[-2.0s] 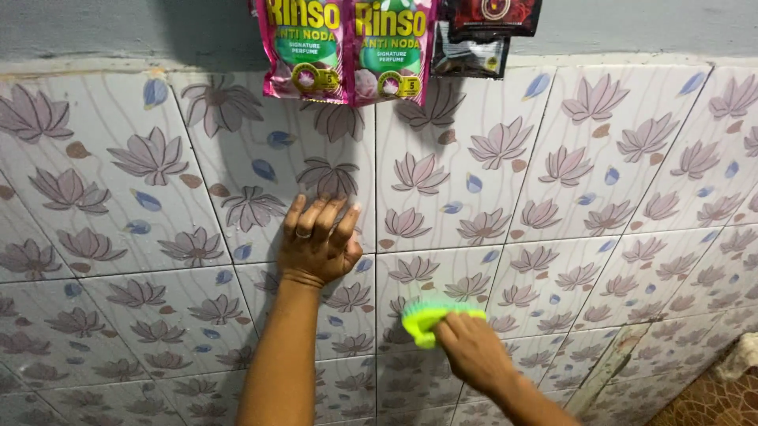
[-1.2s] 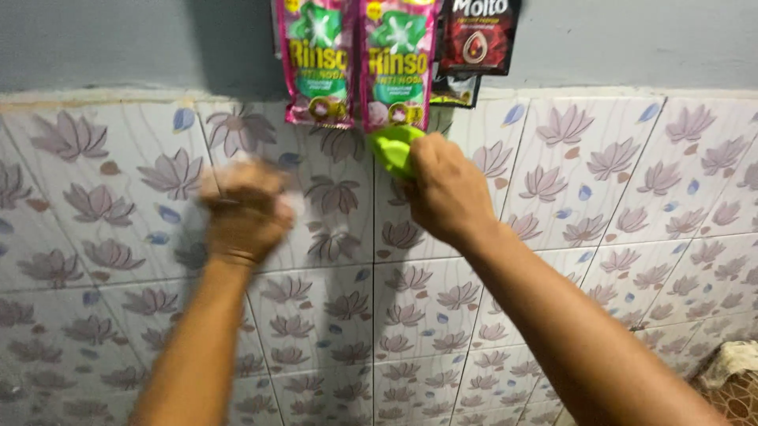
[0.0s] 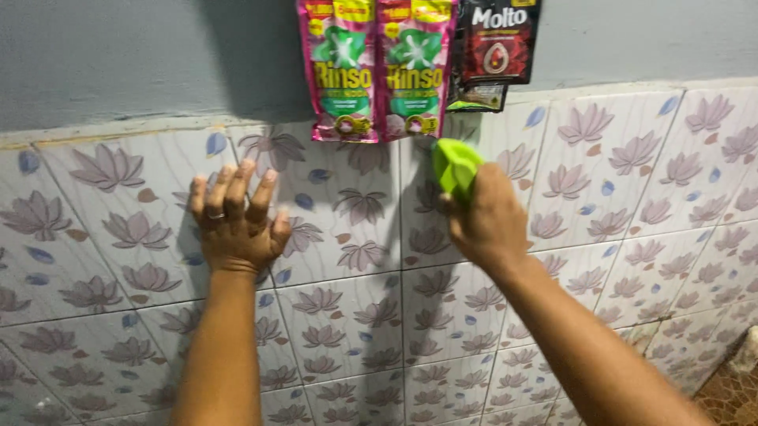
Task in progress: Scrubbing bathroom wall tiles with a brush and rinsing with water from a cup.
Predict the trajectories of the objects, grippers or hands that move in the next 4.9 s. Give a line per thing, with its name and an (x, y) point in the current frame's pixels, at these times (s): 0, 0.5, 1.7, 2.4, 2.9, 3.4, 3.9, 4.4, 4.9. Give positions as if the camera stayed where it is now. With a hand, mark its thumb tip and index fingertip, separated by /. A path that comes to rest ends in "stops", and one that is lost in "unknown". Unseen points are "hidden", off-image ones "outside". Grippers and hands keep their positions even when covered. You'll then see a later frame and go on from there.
lime green scrub brush: (458, 169) (295, 311) (261, 185) (265, 189) (326, 173) (300, 169) (323, 284) (315, 158) (364, 237)
left hand: (280, 210)/(270, 174) (257, 210)/(251, 177) (191, 216)/(190, 183) (187, 216)/(181, 182) (189, 218)/(187, 184) (190, 217)/(187, 184) (190, 216)/(186, 183) (189, 218)/(185, 185) (196, 223)/(191, 192)
right hand: (445, 197)/(470, 176) (300, 329)/(302, 318) (269, 214)/(275, 198) (272, 211)/(282, 200) (328, 194)/(348, 182) (310, 190)/(322, 175) (326, 301)/(330, 290) (313, 183)/(335, 159) (358, 262)/(379, 246)

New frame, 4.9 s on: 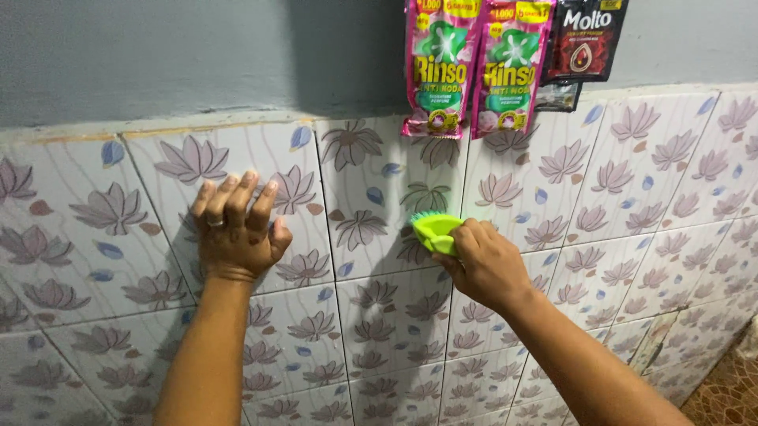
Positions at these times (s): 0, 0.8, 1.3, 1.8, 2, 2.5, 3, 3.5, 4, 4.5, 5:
lime green scrub brush: (442, 232) (467, 275) (505, 204) (495, 305) (517, 240) (535, 242) (518, 289) (588, 160) (556, 260) (611, 128) (598, 232)
left hand: (277, 219)/(276, 188) (384, 264)/(369, 238) (385, 264)/(370, 237) (385, 262)/(369, 235) (385, 263)/(369, 236) (384, 261)/(367, 235) (384, 262)/(364, 234) (382, 260)/(364, 233) (384, 260)/(365, 234) (380, 258)/(361, 232) (395, 239)/(383, 222)
right hand: (435, 256)/(458, 240) (469, 286)/(468, 279) (500, 226)/(521, 206) (495, 318)/(504, 314) (522, 256)/(536, 255) (525, 258)/(552, 252) (515, 305)/(531, 298) (575, 177)/(605, 166) (549, 273)/(570, 269) (603, 151)/(631, 136) (596, 256)/(614, 238)

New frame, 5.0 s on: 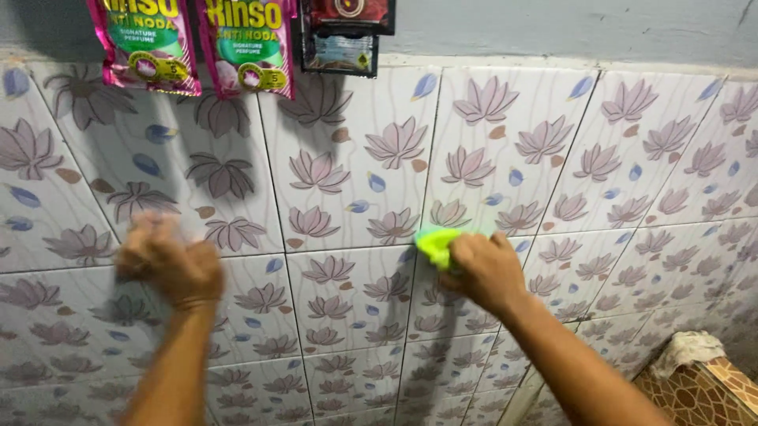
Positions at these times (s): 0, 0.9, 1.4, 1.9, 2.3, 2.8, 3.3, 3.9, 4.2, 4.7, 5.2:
lime green scrub brush: (445, 245) (492, 282) (566, 110) (506, 252) (503, 288) (462, 236) (481, 154) (440, 328) (498, 221) (486, 322) (493, 200)
left hand: (205, 238)/(183, 218) (410, 201)/(401, 169) (406, 213)/(398, 181) (408, 214)/(397, 183) (410, 217)/(396, 186) (404, 216)/(391, 184) stops
right hand: (442, 272)/(459, 253) (477, 310)/(497, 295) (544, 138)/(577, 130) (493, 273)/(516, 267) (489, 309)/(506, 297) (451, 258)/(472, 256) (471, 185)/(494, 183) (429, 345)/(437, 338) (490, 249)/(510, 238) (468, 337)/(490, 332) (476, 231)/(500, 219)

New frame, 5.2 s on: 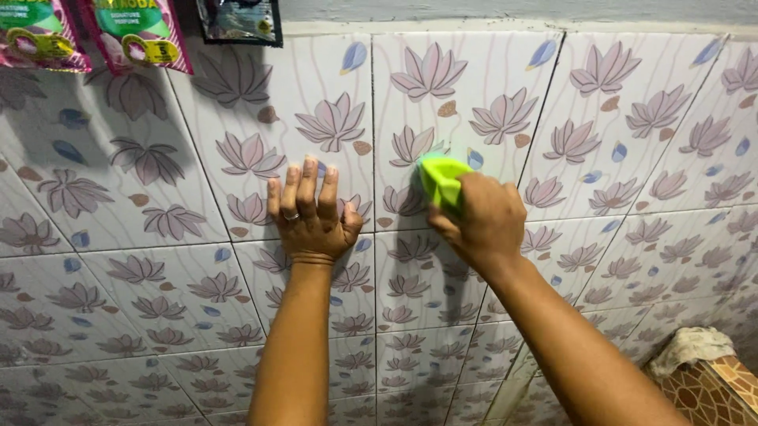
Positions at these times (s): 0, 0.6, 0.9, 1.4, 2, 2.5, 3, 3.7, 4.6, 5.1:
lime green scrub brush: (448, 181) (405, 302) (497, 161) (493, 321) (577, 177) (538, 313) (528, 85) (425, 238) (347, 147) (274, 195)
left hand: (346, 201)/(332, 168) (345, 201)/(330, 167) (346, 204)/(332, 170) (348, 203)/(335, 169) (349, 201)/(334, 170) (353, 201)/(335, 169) (351, 201)/(335, 168) (343, 203)/(328, 170) (326, 214)/(326, 203) (283, 222)/(264, 198)
right hand: (430, 213)/(455, 202) (395, 324)/(405, 314) (486, 198)/(504, 177) (483, 346)/(493, 331) (548, 207)/(590, 182) (527, 336)/(541, 323) (507, 117)/(548, 79) (415, 262)/(431, 250) (327, 165)/(356, 153) (298, 163)/(314, 150)

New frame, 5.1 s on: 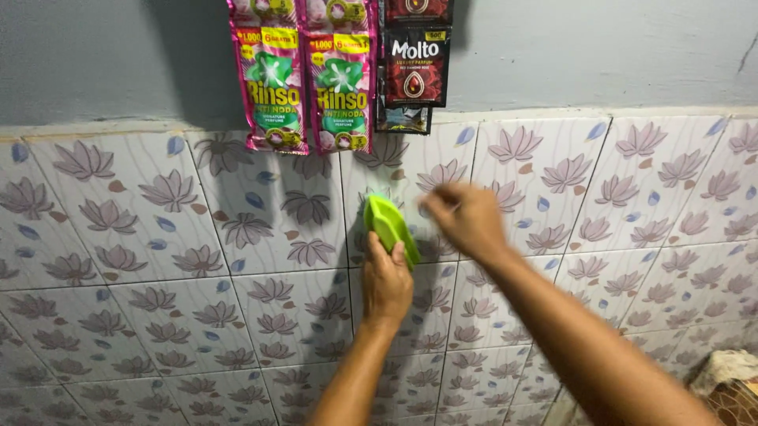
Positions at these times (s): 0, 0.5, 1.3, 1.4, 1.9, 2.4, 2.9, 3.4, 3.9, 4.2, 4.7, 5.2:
lime green scrub brush: (390, 227) (425, 236) (434, 281) (408, 283) (374, 278) (322, 292) (422, 319) (324, 314) (411, 328) (311, 296) (395, 277) (226, 273)
left hand: (399, 248)/(379, 230) (447, 246)/(434, 242) (457, 287)/(441, 285) (426, 288)/(412, 286) (396, 286)/(385, 287) (341, 300)/(331, 299) (444, 324)/(432, 324) (335, 319)/(328, 319) (431, 338)/(418, 333) (317, 302)/(308, 301) (405, 285)/(391, 276) (230, 268)/(225, 270)
right hand: (422, 203)/(429, 194) (483, 188)/(485, 158) (464, 192)/(482, 153) (466, 191)/(483, 152) (442, 219)/(450, 191) (428, 232)/(435, 199) (428, 230)/(434, 201) (428, 232)/(434, 200) (428, 230)/(434, 199) (425, 232)/(431, 201) stops

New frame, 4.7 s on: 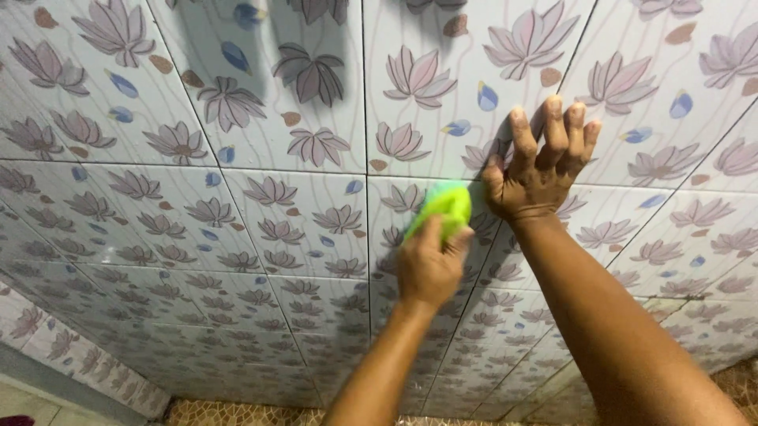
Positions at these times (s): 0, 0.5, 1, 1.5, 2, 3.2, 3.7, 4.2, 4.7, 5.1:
lime green scrub brush: (441, 213) (227, 178) (390, 168) (190, 160) (330, 168) (190, 136) (310, 176) (302, 184) (404, 200) (337, 202)
left hand: (454, 225)/(435, 210) (231, 172)/(228, 174) (403, 179)/(384, 169) (182, 147)/(180, 156) (343, 174)/(328, 167) (176, 125)/(182, 136) (321, 188)/(305, 179) (312, 192)/(299, 192) (426, 210)/(412, 208) (338, 202)/(334, 200)
right hand: (496, 157)/(516, 112) (491, 164)/(512, 117) (489, 163)/(513, 120) (495, 164)/(517, 118) (489, 166)/(510, 123) (488, 166)/(510, 124) (489, 169)/(512, 125) (488, 169)/(512, 124) (487, 171)/(509, 128) (359, 259)/(360, 219)

